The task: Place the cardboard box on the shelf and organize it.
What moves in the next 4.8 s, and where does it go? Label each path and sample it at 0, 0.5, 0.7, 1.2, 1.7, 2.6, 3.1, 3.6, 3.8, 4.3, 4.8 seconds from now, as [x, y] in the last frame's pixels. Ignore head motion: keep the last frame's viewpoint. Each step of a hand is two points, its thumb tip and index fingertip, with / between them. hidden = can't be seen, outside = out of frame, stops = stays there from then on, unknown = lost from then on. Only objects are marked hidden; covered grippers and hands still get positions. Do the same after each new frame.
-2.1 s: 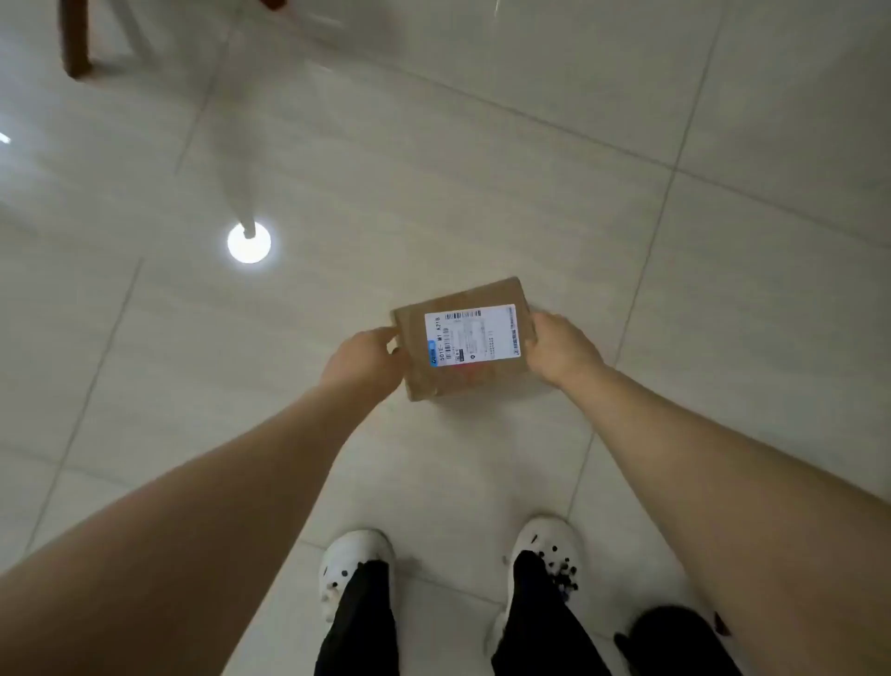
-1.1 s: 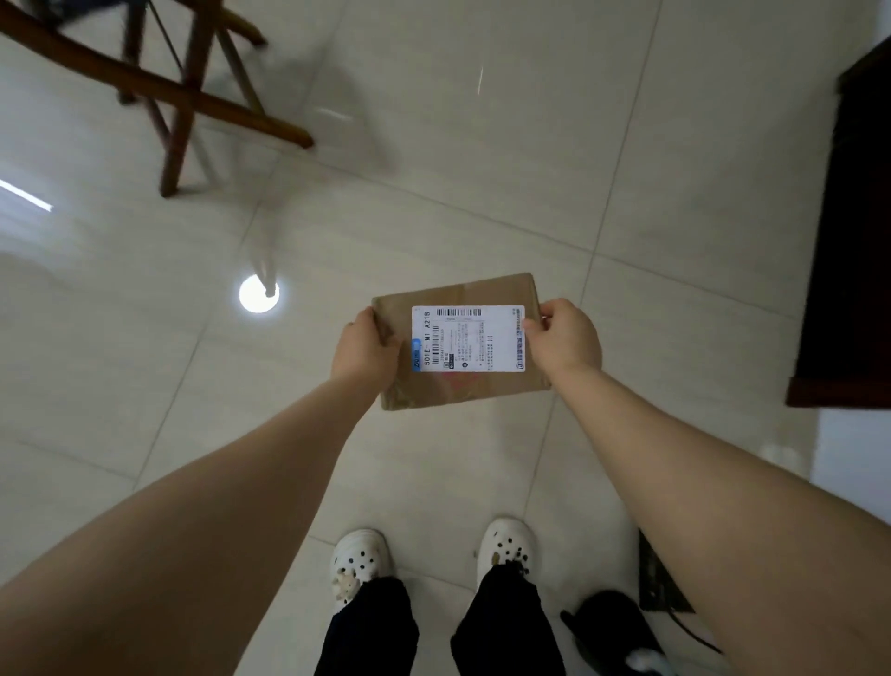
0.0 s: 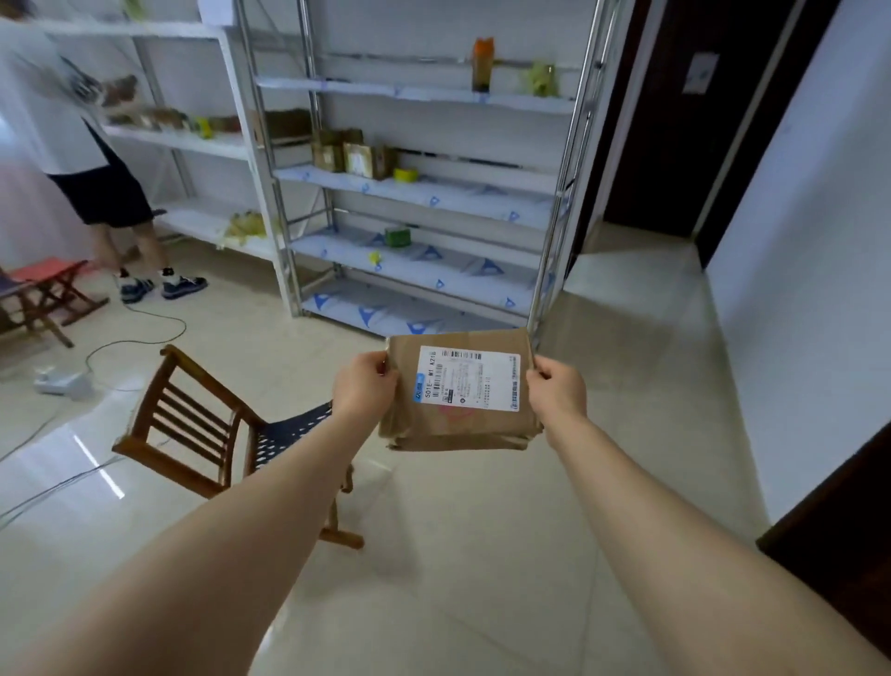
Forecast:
cardboard box with white and blue label and red print: [461, 389] [438, 267] [432, 235] [392, 196] [349, 166] [324, 148] [318, 153] [313, 161] [312, 161] [307, 154] [313, 147]
left hand: [388, 368]/[397, 368] [382, 246]/[390, 255] [382, 218]/[391, 228] [358, 187]/[359, 192] [320, 152]/[325, 159] [300, 134]/[304, 140] [298, 139]/[303, 141] [298, 151]/[301, 151] [295, 151]/[299, 152] [289, 150]/[294, 151] [294, 138]/[300, 134]
right hand: [533, 373]/[515, 365] [489, 249]/[480, 255] [474, 216]/[467, 218] [424, 181]/[418, 185] [376, 156]/[374, 157] [346, 141]/[345, 146] [339, 145]/[341, 147] [332, 153]/[337, 155] [331, 156]/[336, 158] [319, 149]/[328, 151] [335, 150]/[336, 148]

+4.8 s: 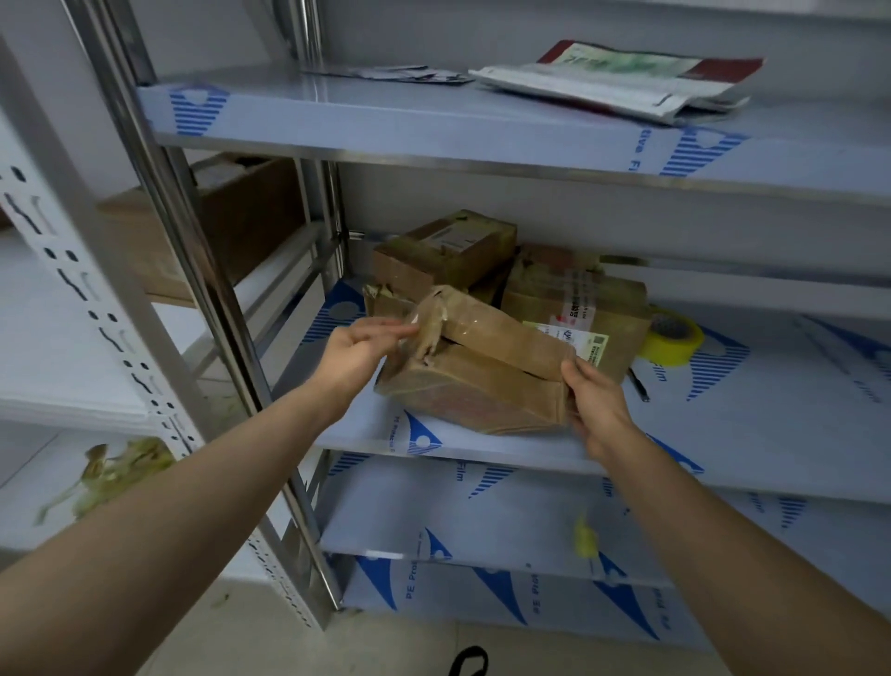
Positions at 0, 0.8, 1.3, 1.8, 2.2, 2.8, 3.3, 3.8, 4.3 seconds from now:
cardboard box with white and blue label and red print: [475, 362] [510, 356] [497, 348] [489, 357] [456, 380] [444, 359] [466, 367] [463, 376] [460, 384]
left hand: [395, 347]/[416, 324] [470, 340]/[436, 268] [449, 262]/[437, 300] [412, 288]/[410, 318] [396, 317]/[396, 362] [384, 324]/[379, 339] [408, 361]/[403, 352] [421, 344]/[395, 332] [413, 338]/[415, 334]
right hand: [562, 359]/[557, 348] [540, 395]/[518, 394] [564, 373]/[538, 382] [570, 351]/[532, 384] [511, 316]/[515, 324] [498, 411]/[515, 313] [516, 380]/[551, 320] [506, 347]/[532, 313] [461, 330]/[460, 308]

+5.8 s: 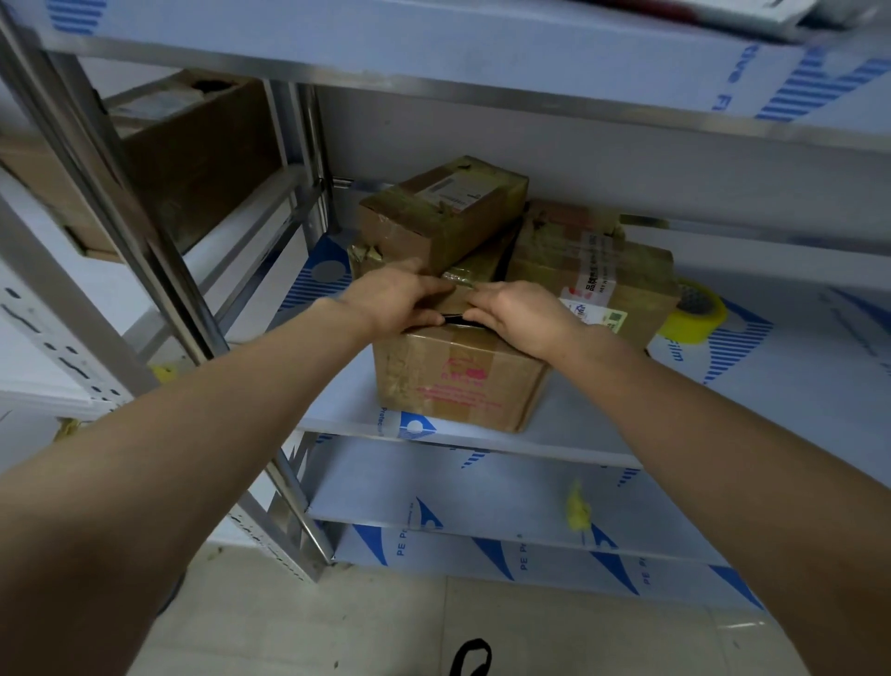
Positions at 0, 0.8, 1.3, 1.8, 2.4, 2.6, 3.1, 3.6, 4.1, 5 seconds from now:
left hand: [445, 313]/[455, 273] [446, 307]/[464, 282] [448, 298]/[457, 284] [447, 293]/[455, 294] [443, 299]/[445, 302] [443, 302]/[443, 304] [436, 300]/[435, 320] [442, 320]/[440, 297] [383, 275]/[375, 269] [478, 237]/[474, 222]
right hand: [462, 309]/[460, 299] [484, 344]/[499, 339] [485, 351]/[504, 320] [487, 350]/[507, 312] [491, 346]/[504, 309] [490, 346]/[503, 310] [494, 332]/[508, 288] [498, 326]/[515, 286] [547, 294]/[562, 283] [630, 311]/[616, 314]

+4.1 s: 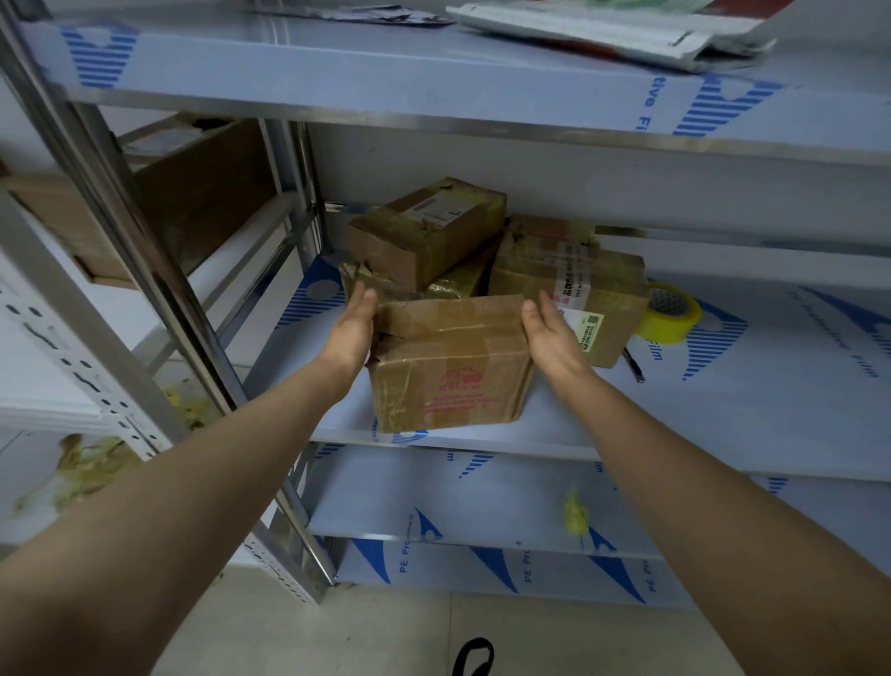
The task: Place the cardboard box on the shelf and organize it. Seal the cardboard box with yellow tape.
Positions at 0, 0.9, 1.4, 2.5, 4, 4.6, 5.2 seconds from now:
yellow tape roll: [670, 314] [670, 314] [670, 314] [690, 333] [528, 448] [494, 410] [489, 401]
left hand: [371, 287]/[365, 284] [455, 248]/[452, 235] [663, 305]/[659, 295] [662, 339]/[657, 329] [464, 263]/[446, 289] [461, 283]/[454, 290] [459, 302]/[447, 304]
right hand: [524, 299]/[539, 289] [601, 311]/[591, 315] [694, 352]/[685, 342] [682, 345]/[685, 330] [534, 406]/[512, 412] [509, 346]/[512, 371] [502, 337]/[503, 370]

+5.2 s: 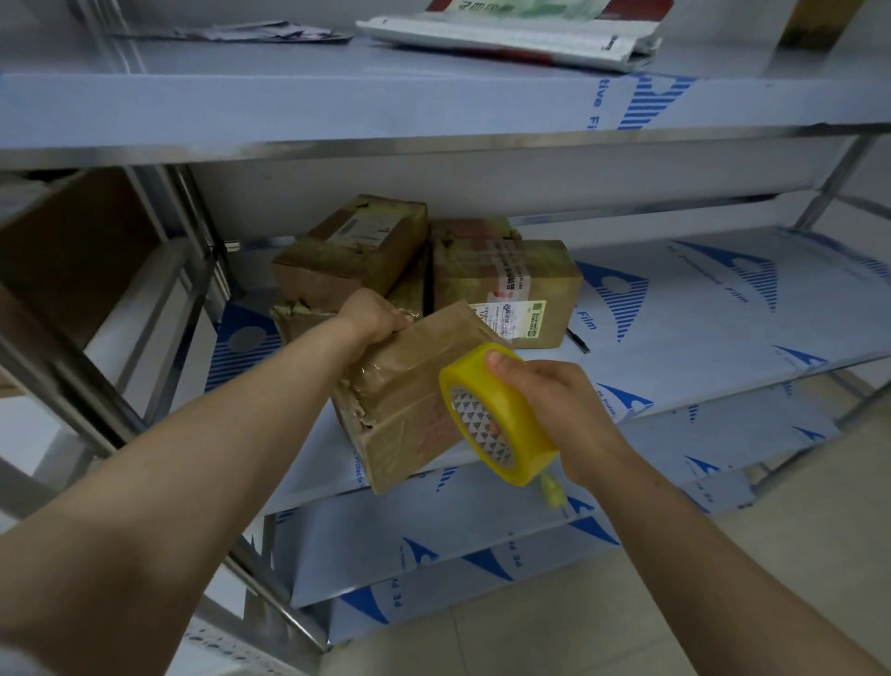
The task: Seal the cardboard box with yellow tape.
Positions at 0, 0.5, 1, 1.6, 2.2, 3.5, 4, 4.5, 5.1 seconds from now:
cardboard box with white and blue label and red print: [412, 394] [411, 396] [421, 393] [430, 394] [427, 396] [422, 417] [408, 390] [426, 382] [429, 438]
yellow tape roll: [498, 414] [495, 412] [527, 479] [512, 511] [491, 503] [538, 505] [499, 435] [510, 431] [497, 402]
left hand: [416, 319]/[402, 324] [425, 309]/[413, 333] [428, 312]/[415, 339] [441, 293]/[407, 321] [444, 289]/[408, 330] [434, 389]/[437, 369] [432, 391]/[399, 310] [434, 470]/[420, 319] [443, 447]/[414, 344]
right hand: [489, 347]/[499, 379] [487, 346]/[494, 377] [510, 423]/[523, 474] [487, 463]/[504, 496] [472, 455]/[507, 493] [536, 486]/[506, 475] [475, 366]/[472, 384] [494, 366]/[492, 377] [480, 338]/[491, 367]

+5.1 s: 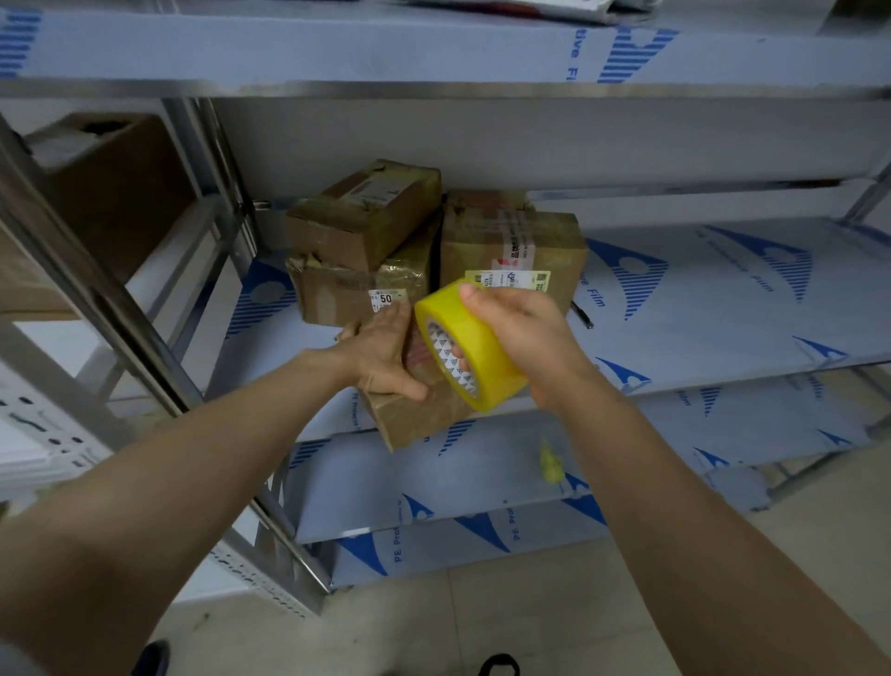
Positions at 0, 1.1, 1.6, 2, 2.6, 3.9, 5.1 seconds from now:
cardboard box with white and blue label and red print: [423, 392] [444, 368] [437, 361] [426, 369] [413, 346] [439, 345] [398, 375]
yellow tape roll: [471, 346] [483, 459] [481, 452] [516, 398] [444, 287] [465, 416] [471, 346]
left hand: [431, 396]/[415, 302] [436, 285]/[413, 301] [435, 421]/[431, 319] [428, 370]/[433, 332] [405, 277]/[402, 278] [444, 254]/[415, 281] [405, 345]/[417, 333]
right hand: [459, 285]/[465, 310] [466, 401]/[483, 413] [475, 408]/[478, 415] [503, 368]/[494, 331] [421, 236]/[424, 241] [458, 368]/[450, 371] [450, 307]/[446, 251]

